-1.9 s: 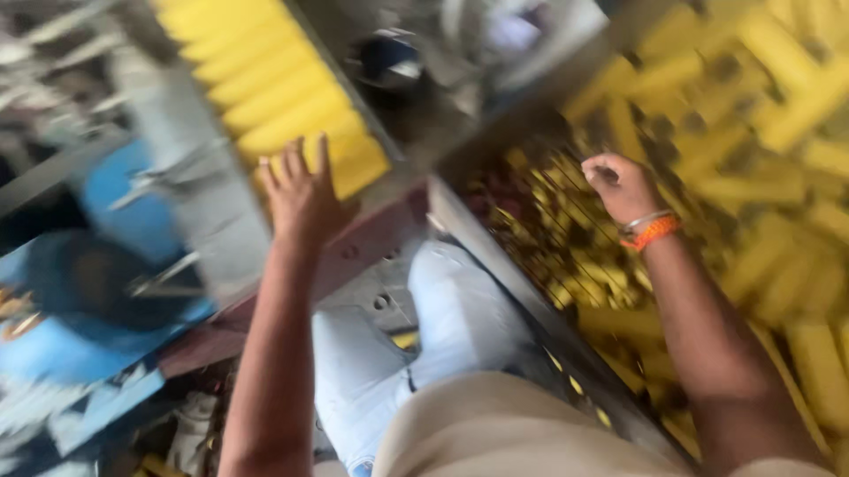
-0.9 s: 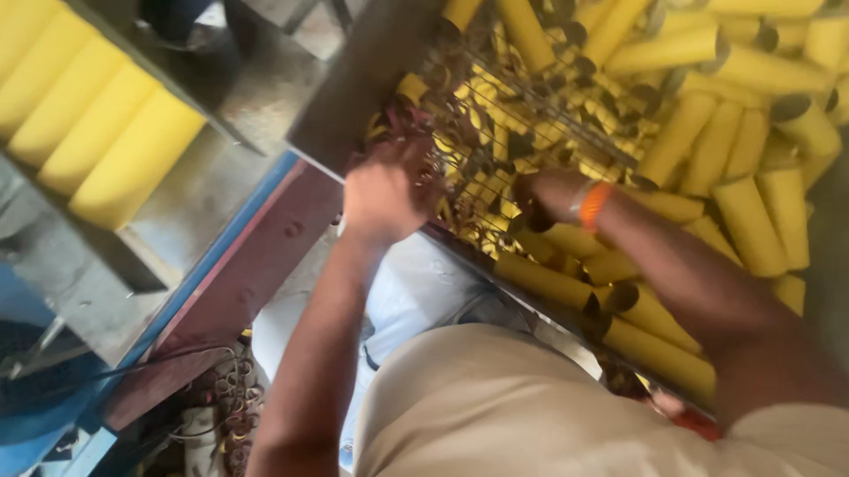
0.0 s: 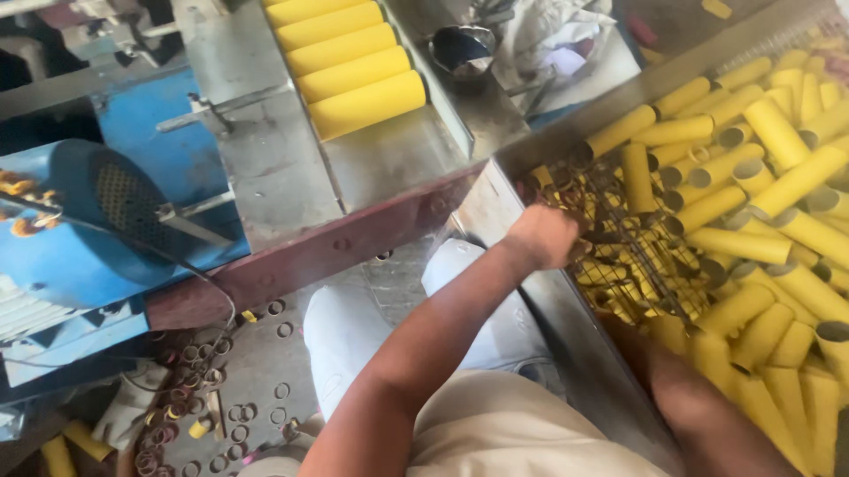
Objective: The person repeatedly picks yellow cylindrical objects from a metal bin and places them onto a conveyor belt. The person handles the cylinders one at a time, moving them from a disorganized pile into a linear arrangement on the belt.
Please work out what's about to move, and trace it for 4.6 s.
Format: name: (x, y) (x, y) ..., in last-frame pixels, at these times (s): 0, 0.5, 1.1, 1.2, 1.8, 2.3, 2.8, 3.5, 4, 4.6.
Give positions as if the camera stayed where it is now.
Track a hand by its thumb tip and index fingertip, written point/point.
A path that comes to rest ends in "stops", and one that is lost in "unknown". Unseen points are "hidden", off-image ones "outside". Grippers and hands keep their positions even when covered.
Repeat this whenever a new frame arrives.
yellow cardboard tube: hidden (528, 70) (365, 119) (339, 88) stops
yellow cardboard tube: hidden (540, 123) (378, 150) (337, 71) stops
yellow cardboard tube: hidden hidden hidden hidden hidden hidden (613, 152) (442, 26) (373, 126) (340, 78)
yellow cardboard tube: hidden hidden hidden hidden hidden hidden (624, 188) (466, 84) (391, 154) (355, 108)
left hand: (588, 249)/(566, 238) (515, 181)/(474, 74) (410, 181)/(388, 110) (434, 170)/(424, 101) (581, 244)/(584, 208) (572, 243)/(566, 212) (551, 220)/(540, 162) (452, 158)/(395, 22) (396, 178)/(379, 99) (559, 213)/(568, 163)
right hand: (602, 311)/(588, 310) (588, 88)/(598, 54) (584, 185)/(584, 174) (599, 214)/(602, 202) (582, 261)/(582, 250) (600, 289)/(602, 277) (681, 173)/(683, 165) (501, 26)/(498, 26) (494, 103)/(495, 86) (578, 253)/(591, 240)

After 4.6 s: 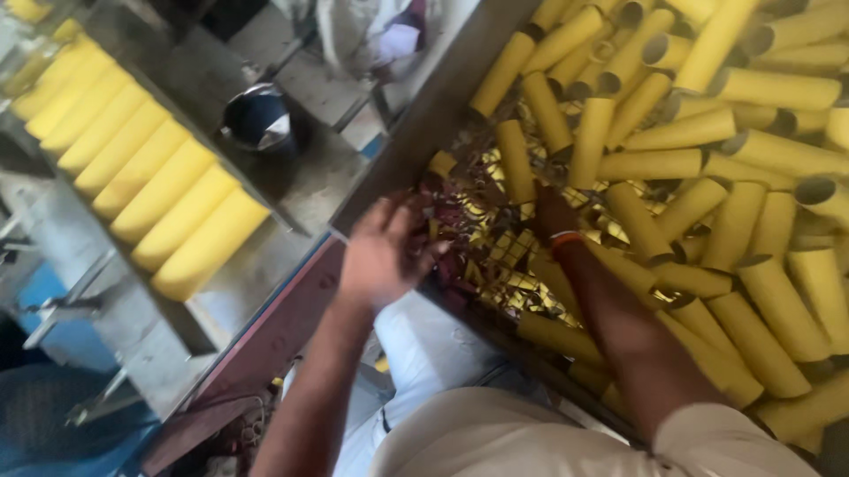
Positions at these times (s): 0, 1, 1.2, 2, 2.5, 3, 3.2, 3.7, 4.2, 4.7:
yellow cardboard tube: (515, 160) (491, 157) (509, 154) (216, 253) (161, 222) stops
yellow cardboard tube: hidden hidden hidden (251, 270) (193, 247) stops
yellow cardboard tube: hidden hidden hidden hidden hidden hidden hidden hidden (292, 159) (235, 246)
yellow cardboard tube: hidden hidden hidden hidden hidden hidden hidden hidden (321, 220) (263, 272)
left hand: (430, 246)/(409, 194) (465, 231)/(450, 204) (459, 233)/(449, 211) (278, 296)/(197, 230) (370, 259)/(313, 202) (456, 254)/(439, 221) (459, 254)/(444, 217) (465, 258)/(444, 222) (327, 288)/(202, 241) (292, 300)/(211, 243)
right hand: (528, 209)/(535, 189) (556, 176)/(564, 176) (556, 154)/(555, 154) (266, 225)/(242, 228) (546, 262)/(544, 245) (532, 280)/(525, 262) (561, 265)/(553, 245) (614, 244)/(609, 231) (376, 133)/(391, 149) (319, 203)/(328, 184)

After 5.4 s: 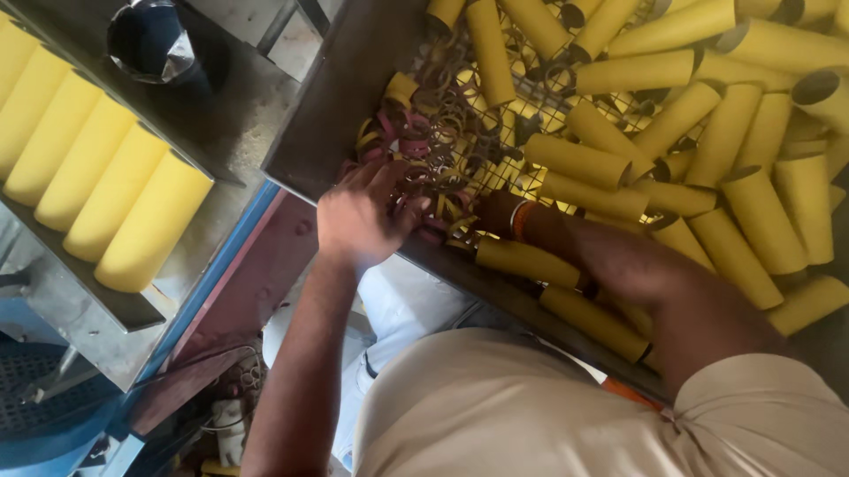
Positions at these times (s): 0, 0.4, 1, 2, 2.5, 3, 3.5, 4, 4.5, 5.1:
yellow cardboard tube: hidden hidden (337, 38) (176, 179) (87, 175) stops
yellow cardboard tube: hidden hidden (387, 115) (210, 209) (135, 204) stops
yellow cardboard tube: (535, 23) (535, 23) (535, 23) (535, 23) (535, 23) (550, 20) (506, 62) (254, 87) (146, 207) (157, 217)
yellow cardboard tube: (490, 50) (490, 50) (490, 50) (490, 50) (490, 50) (520, 42) (512, 102) (318, 143) (208, 227) (196, 239)
left hand: (423, 200)/(404, 162) (426, 203)/(407, 165) (296, 253)/(297, 251) (234, 235)/(143, 186) (424, 198)/(391, 132) (448, 172)/(433, 146) (432, 180)/(410, 146) (329, 279)/(309, 262) (237, 267)/(106, 247) (258, 233)/(153, 182)
right hand: (476, 229)/(479, 222) (500, 249)/(487, 252) (437, 13)/outside (243, 114)/(236, 106) (515, 142)/(531, 119) (556, 50)/(565, 41) (566, 55)/(573, 27) (352, 37)/outside (210, 138)/(170, 103) (415, 102)/(411, 90)

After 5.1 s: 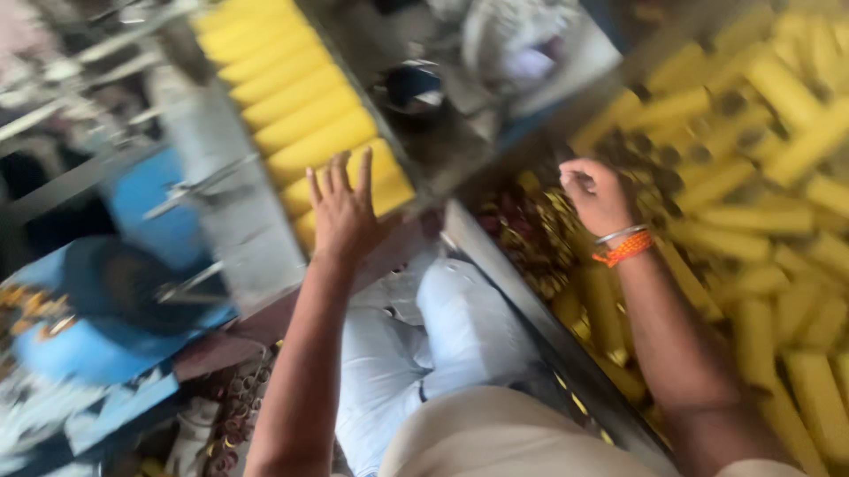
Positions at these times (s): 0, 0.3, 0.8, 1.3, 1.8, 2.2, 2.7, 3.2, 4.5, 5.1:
yellow cardboard tube: (338, 176) (315, 144) stops
yellow cardboard tube: (361, 203) (331, 171) stops
yellow cardboard tube: hidden hidden hidden (597, 221) (533, 119) (407, 158) (344, 172) (308, 148) stops
yellow cardboard tube: hidden hidden hidden (607, 263) (541, 169) (421, 200) (366, 199) (324, 175) stops
yellow cardboard tube: hidden hidden hidden hidden hidden hidden hidden hidden (587, 130) (405, 150)
yellow cardboard tube: hidden hidden hidden hidden hidden hidden hidden hidden (566, 183) (404, 202)
left hand: (409, 218)/(372, 149) (537, 228)/(528, 166) (546, 237)/(538, 200) (546, 231)/(534, 194) (461, 254)/(447, 221) (399, 246)/(349, 207) (373, 227)/(331, 166) (554, 256)/(554, 205) (498, 286)/(499, 253) (377, 269)/(355, 246)
right hand: (562, 180)/(561, 171) (611, 258)/(612, 237) (562, 251)/(546, 231) (626, 213)/(616, 204) (609, 118)/(607, 96) (470, 128)/(465, 103) (503, 162)/(505, 151) (585, 288)/(589, 269) (648, 164)/(691, 118) (450, 142)/(450, 108)

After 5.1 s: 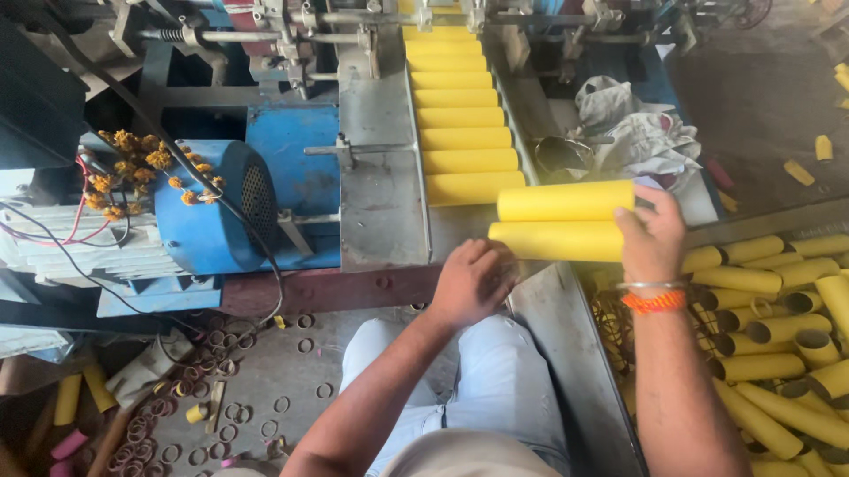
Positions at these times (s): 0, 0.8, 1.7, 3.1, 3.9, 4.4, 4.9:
yellow cardboard tube: (565, 201) (470, 154) stops
yellow cardboard tube: (557, 241) (476, 180) stops
yellow cardboard tube: hidden (654, 328) (647, 315) (517, 193) (471, 158) stops
yellow cardboard tube: hidden hidden hidden (523, 228) (475, 190) stops
left hand: (515, 283)/(509, 255) (578, 291)/(593, 234) (633, 339)/(640, 303) (500, 268)/(486, 223) (611, 321)/(628, 276) (634, 365)/(649, 330) (632, 352)/(649, 321)
right hand: (615, 214)/(630, 189) (657, 367)/(657, 361) (639, 327)/(638, 325) (570, 193)/(570, 175) (670, 412)/(667, 404) (594, 425)/(598, 413) (629, 376)/(623, 364)

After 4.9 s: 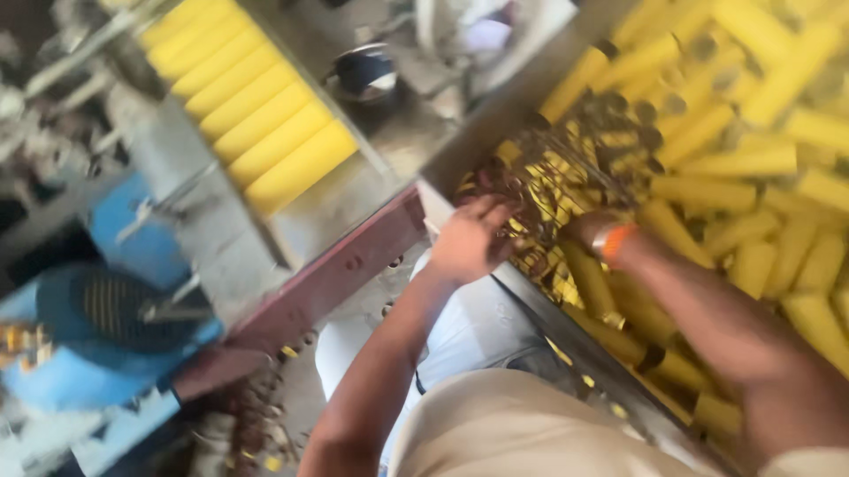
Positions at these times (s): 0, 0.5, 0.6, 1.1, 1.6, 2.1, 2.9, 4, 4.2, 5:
yellow cardboard tube: hidden (483, 53) (425, 76) (345, 151) (320, 169) (268, 140) stops
yellow cardboard tube: hidden (494, 115) (432, 144) (365, 189) (346, 194) (286, 165) stops
yellow cardboard tube: hidden hidden hidden hidden hidden hidden hidden (257, 201) (276, 186) (397, 124)
yellow cardboard tube: hidden hidden hidden hidden hidden hidden hidden (289, 230) (305, 211) (404, 155)
yellow cardboard tube: hidden hidden hidden hidden hidden (681, 230) (681, 230) hidden hidden (649, 170)
left hand: (519, 241)/(518, 203) (414, 245)/(386, 211) (391, 243)/(347, 210) (327, 229)/(253, 183) (357, 231)/(320, 177) (549, 255)/(543, 227) (541, 254)/(537, 220) (342, 233)/(261, 189) (349, 221)/(292, 157) (541, 202)/(537, 165)
right hand: (577, 232)/(569, 223) (544, 57)/(546, 3) (475, 67)/(472, 18) (375, 133)/(360, 110) (542, 160)/(539, 149) (575, 291)/(568, 272) (578, 265)/(569, 260) (347, 142)/(336, 123) (360, 152)/(353, 144) (621, 207)/(657, 204)

